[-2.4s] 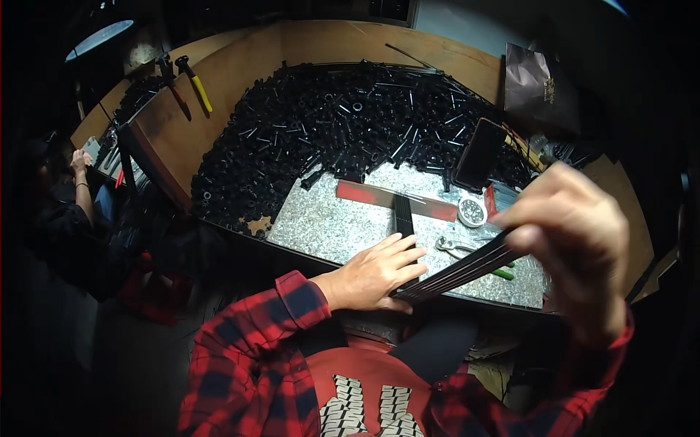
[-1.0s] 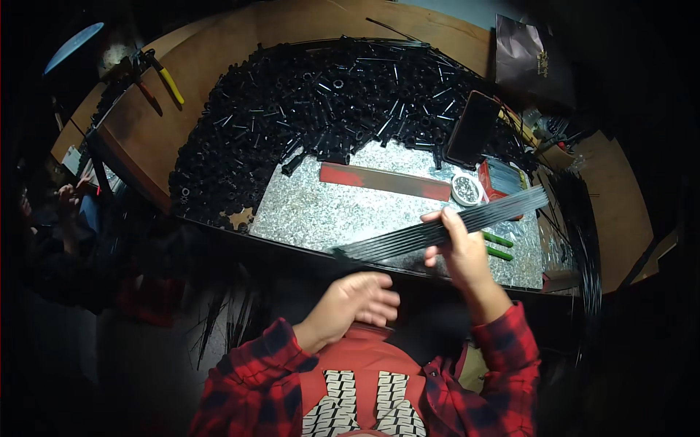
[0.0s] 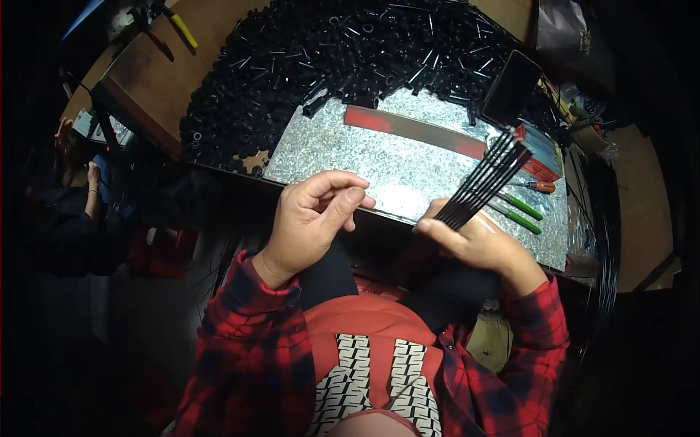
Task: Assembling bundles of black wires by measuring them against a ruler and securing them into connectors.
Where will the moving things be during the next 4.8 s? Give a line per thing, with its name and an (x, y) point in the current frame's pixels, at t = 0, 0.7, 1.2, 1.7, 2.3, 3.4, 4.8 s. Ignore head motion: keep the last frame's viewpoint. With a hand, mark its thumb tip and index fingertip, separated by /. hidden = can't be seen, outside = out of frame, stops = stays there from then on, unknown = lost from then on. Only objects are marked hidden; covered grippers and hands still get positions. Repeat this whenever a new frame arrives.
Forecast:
bundle of long black wires: (459, 210) (509, 198) (500, 193) (438, 211) (496, 237) (401, 249) (393, 253)
left hand: (357, 191)/(366, 185) (368, 269)/(378, 259) (360, 279)/(383, 264) (389, 208)/(387, 186) (481, 255)/(505, 175) (301, 90)/(304, 82) (381, 142)/(390, 131)
right hand: (427, 221)/(430, 228) (508, 166)/(493, 190) (464, 196)/(460, 210) (403, 243)/(405, 239) (423, 229)/(409, 225) (407, 202)/(402, 212) (403, 198)/(399, 212)

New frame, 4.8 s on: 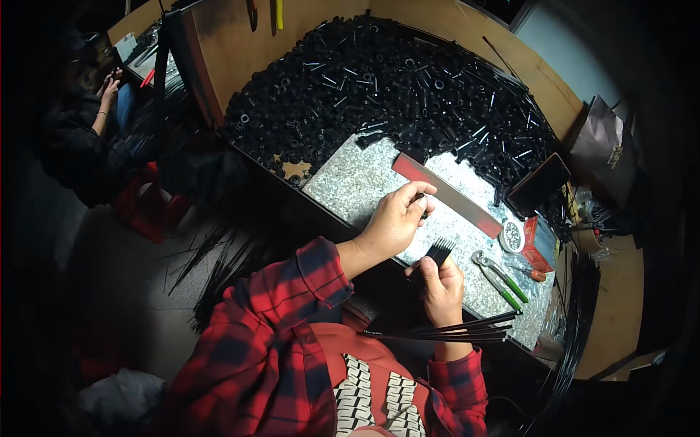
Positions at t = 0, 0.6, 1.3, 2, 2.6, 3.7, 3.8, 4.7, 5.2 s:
short black plastic connector: (421, 204) (423, 214) (424, 221) (425, 222) (431, 228) (430, 233) (432, 234) (418, 232) (412, 230)
left hand: (425, 201)/(433, 193) (425, 210)/(434, 196) (425, 215)/(437, 205) (425, 214)/(435, 207) (428, 221)/(440, 213) (423, 246)/(435, 233) (423, 246)/(436, 235) (408, 243)/(419, 236) (400, 236)/(416, 242)
right hand: (427, 257)/(418, 266) (427, 257)/(416, 264) (425, 257)/(415, 263) (424, 255)/(414, 261) (421, 257)/(412, 255) (415, 265)/(408, 260) (416, 265)/(409, 261) (405, 263)/(395, 269) (407, 262)/(396, 263)

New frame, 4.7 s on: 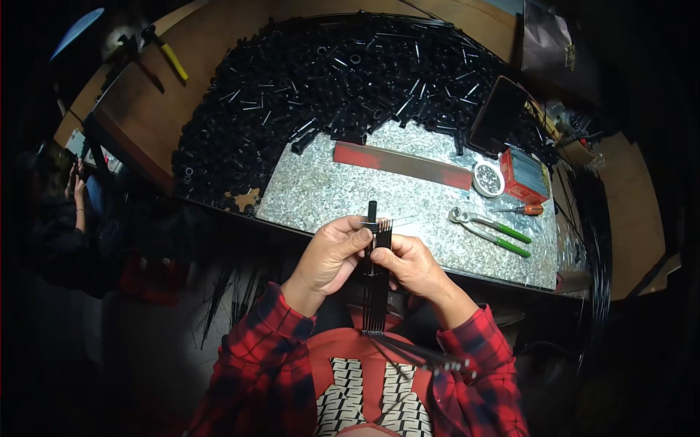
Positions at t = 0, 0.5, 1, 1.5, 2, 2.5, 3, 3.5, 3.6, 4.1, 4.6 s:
short black plastic connector: (372, 216) (364, 218) (369, 220) (377, 221) (378, 216) (385, 215) (391, 219) (400, 223) (398, 225) (396, 229) (393, 227)
long black plastic sleeve connector: hidden hidden hidden hidden hidden hidden (401, 143) (405, 192) (403, 192) (398, 194) (397, 194)
left hand: (363, 231)/(376, 220) (351, 228)/(375, 227) (354, 228)/(381, 224) (359, 229)/(390, 226) (365, 223)/(393, 219) (369, 225)/(398, 216) (374, 230)/(403, 221) (383, 231)/(413, 227) (382, 231)/(412, 230) (383, 234)/(412, 245) (382, 229)/(413, 239)
right hand: (372, 252)/(367, 260) (372, 250)/(365, 254) (370, 254)/(373, 268) (376, 252)/(376, 261) (418, 232)/(422, 230) (359, 143)/(363, 129) (407, 161)/(403, 123) (413, 198)/(406, 157) (408, 199)/(402, 158) (384, 208)/(396, 173) (384, 206)/(397, 177)

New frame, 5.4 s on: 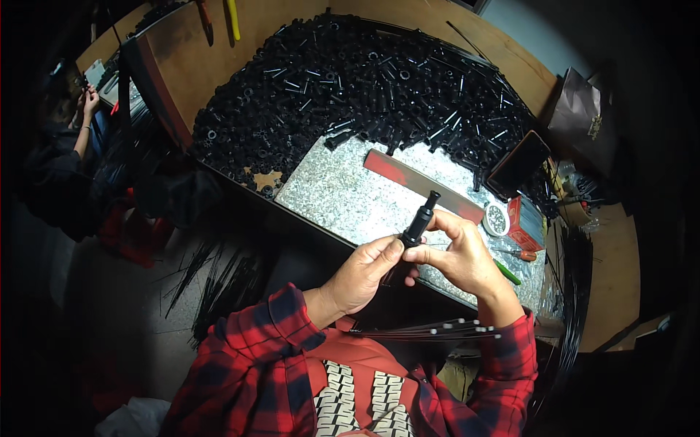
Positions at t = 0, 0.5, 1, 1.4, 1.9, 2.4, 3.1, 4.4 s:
bundle of long black wires: (383, 297) (374, 298) (367, 296) (365, 293) (365, 291) (368, 284) (343, 260) (296, 226)
short black plastic connector: (408, 241) (387, 231) (377, 229) (376, 233) (378, 232) hidden hidden hidden
long black plastic sleeve connector: (422, 216) (397, 203) (384, 202) (383, 206) (385, 204) (378, 204) (353, 174) (313, 208)
left hand: (397, 242)/(420, 246) (377, 228)/(399, 227) (369, 227)/(390, 225) (367, 233)/(396, 227) (362, 229)/(390, 221) (370, 235)/(393, 228) (326, 204)/(347, 200) (314, 239)/(326, 210)
right hand: (406, 257)/(412, 238) (388, 254)/(402, 249) (378, 253)/(376, 267) (383, 250)/(376, 270) (380, 250)/(378, 272) (378, 253)/(371, 266) (352, 223)/(370, 241) (318, 249)/(334, 247)

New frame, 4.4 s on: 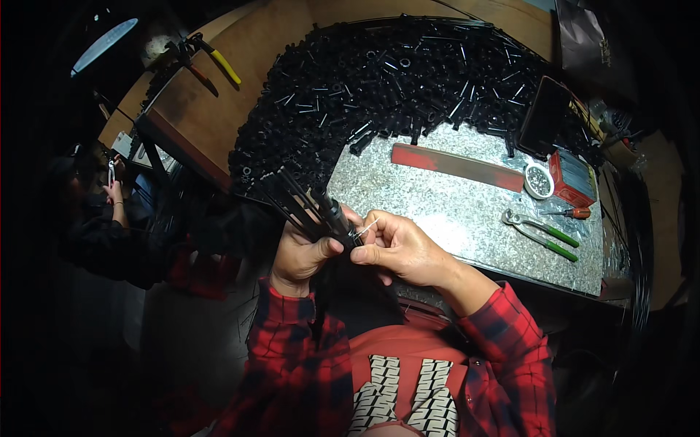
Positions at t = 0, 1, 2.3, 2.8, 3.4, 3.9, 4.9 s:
bundle of long black wires: (326, 235) (309, 222) (300, 227) (296, 216) (342, 240) (349, 243) (363, 241)
long black plastic sleeve connector: (336, 215) (317, 215) (317, 227) (306, 213) (351, 237) (355, 245) (372, 247)
green-handled pincers: (539, 234) (539, 234) (539, 234) (538, 231) (537, 220) (464, 231) (436, 290)
left hand: (341, 243)/(350, 214) (348, 230)/(333, 215) (355, 233)/(345, 224) (349, 221)/(341, 227) (388, 251)/(378, 248) (386, 290)/(383, 252) (411, 285)/(404, 262)
right hand: (352, 252)/(370, 247) (347, 237)/(359, 241) (390, 262)/(400, 241) (536, 250)/(550, 239) (541, 243)/(543, 247) (483, 236)/(493, 221) (450, 316)/(456, 295)

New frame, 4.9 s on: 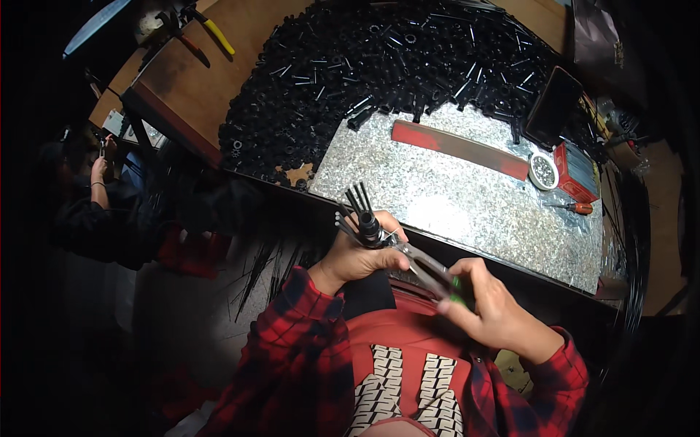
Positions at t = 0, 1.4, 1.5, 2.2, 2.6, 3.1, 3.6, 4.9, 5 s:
bundle of long black wires: (360, 221) (365, 217) (366, 217) (358, 217) (351, 213) (359, 217) (400, 235) (335, 204) (335, 204)
long black plastic sleeve connector: (370, 227) (372, 225) (374, 225) (368, 224) (362, 220) (368, 227) (406, 249) (345, 212) (346, 212)
green-handled pincers: (435, 276) (433, 288) (433, 287) (441, 271) (435, 267) (452, 268) (462, 282) (501, 230) (514, 225)
left hand: (410, 270)/(402, 245) (393, 279)/(393, 241) (394, 281)/(395, 244) (388, 280)/(386, 255) (392, 271)/(391, 210) (394, 284)/(402, 231) (425, 303)/(412, 243) (354, 245)/(371, 225) (354, 245)/(371, 225)
right hand: (449, 305)/(456, 282) (459, 300)/(466, 309) (459, 303)/(463, 321) (462, 302)/(453, 297) (449, 294)/(463, 284) (487, 286)/(482, 245) (500, 292)/(495, 254) (495, 280)/(507, 251) (501, 276)/(513, 252)

